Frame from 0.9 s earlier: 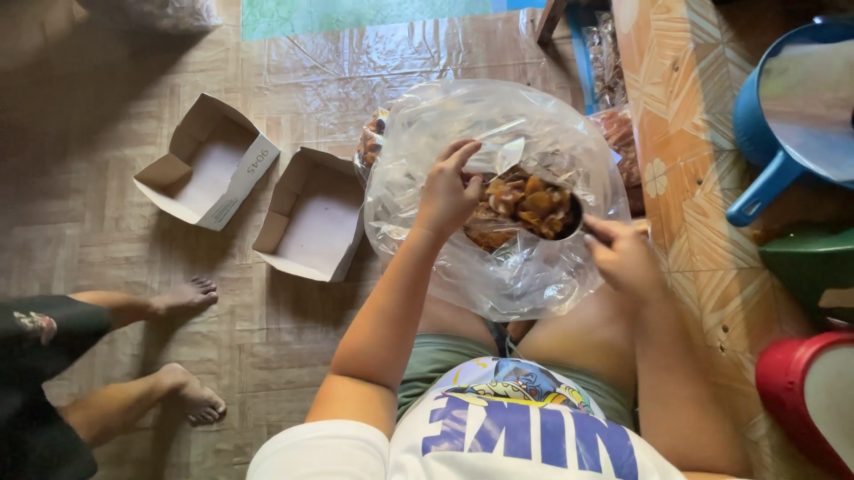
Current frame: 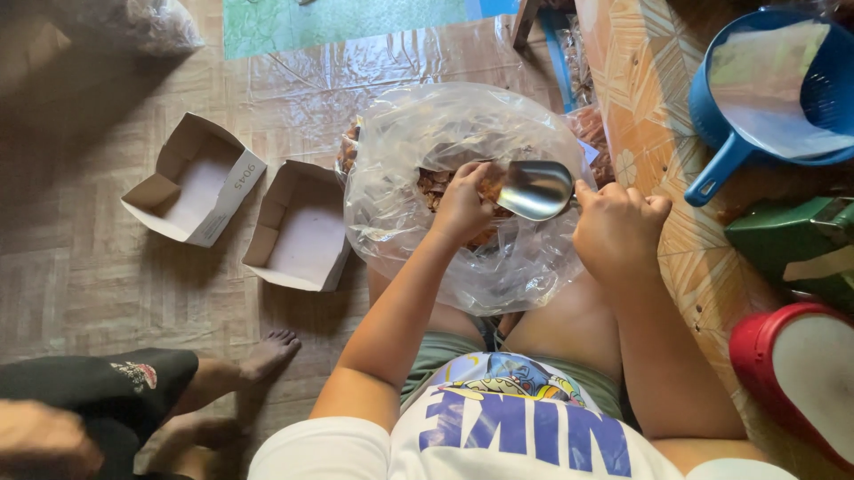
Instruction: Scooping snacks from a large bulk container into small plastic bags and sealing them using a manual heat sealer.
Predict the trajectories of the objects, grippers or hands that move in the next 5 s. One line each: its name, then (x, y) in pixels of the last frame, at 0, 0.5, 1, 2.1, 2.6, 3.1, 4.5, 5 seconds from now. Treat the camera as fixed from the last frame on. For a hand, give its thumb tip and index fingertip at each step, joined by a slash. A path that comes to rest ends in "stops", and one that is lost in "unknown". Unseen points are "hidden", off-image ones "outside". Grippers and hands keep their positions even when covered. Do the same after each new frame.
metal scoop: (539, 189) (517, 218) hidden (496, 193) stops
small clear plastic snack bag: (486, 191) (463, 193) (506, 195) (712, 213) outside outside outside outside
left hand: (485, 204)/(491, 165) (473, 179)/(460, 147) (502, 196)/(509, 153) (645, 221)/(659, 149) outside outside outside (842, 268)/outside
right hand: (601, 210)/(575, 189) (555, 231)/(548, 223) (495, 230)/(524, 173) (698, 271)/(709, 190) outside outside outside outside

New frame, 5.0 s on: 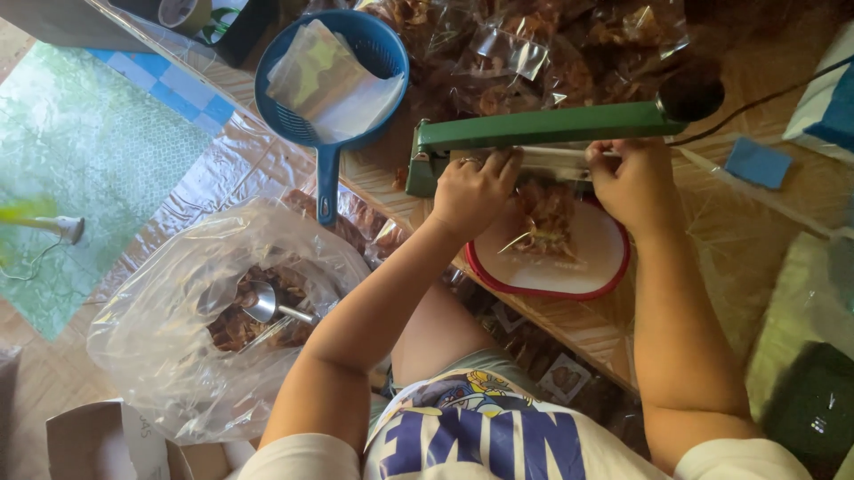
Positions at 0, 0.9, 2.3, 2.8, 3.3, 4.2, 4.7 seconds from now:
small clear plastic snack bag: (547, 211) (553, 211) (564, 220) (551, 199) (556, 199) (561, 201) (542, 204)
green manual heat sealer: (544, 141) (544, 141) (553, 153) (522, 151) (532, 154) (537, 142) (537, 142)
left hand: (503, 168)/(515, 155) (502, 175)/(504, 166) (574, 156)/(572, 124) (556, 195)/(537, 154) (570, 215)/(552, 161) (583, 208)/(559, 162) (555, 260)/(546, 183)
right hand: (594, 161)/(595, 162) (587, 152)/(590, 149) (655, 62)/(636, 112) (613, 66)/(627, 112) (628, 75)/(640, 121) (588, 139)/(613, 127) (585, 185)/(597, 154)

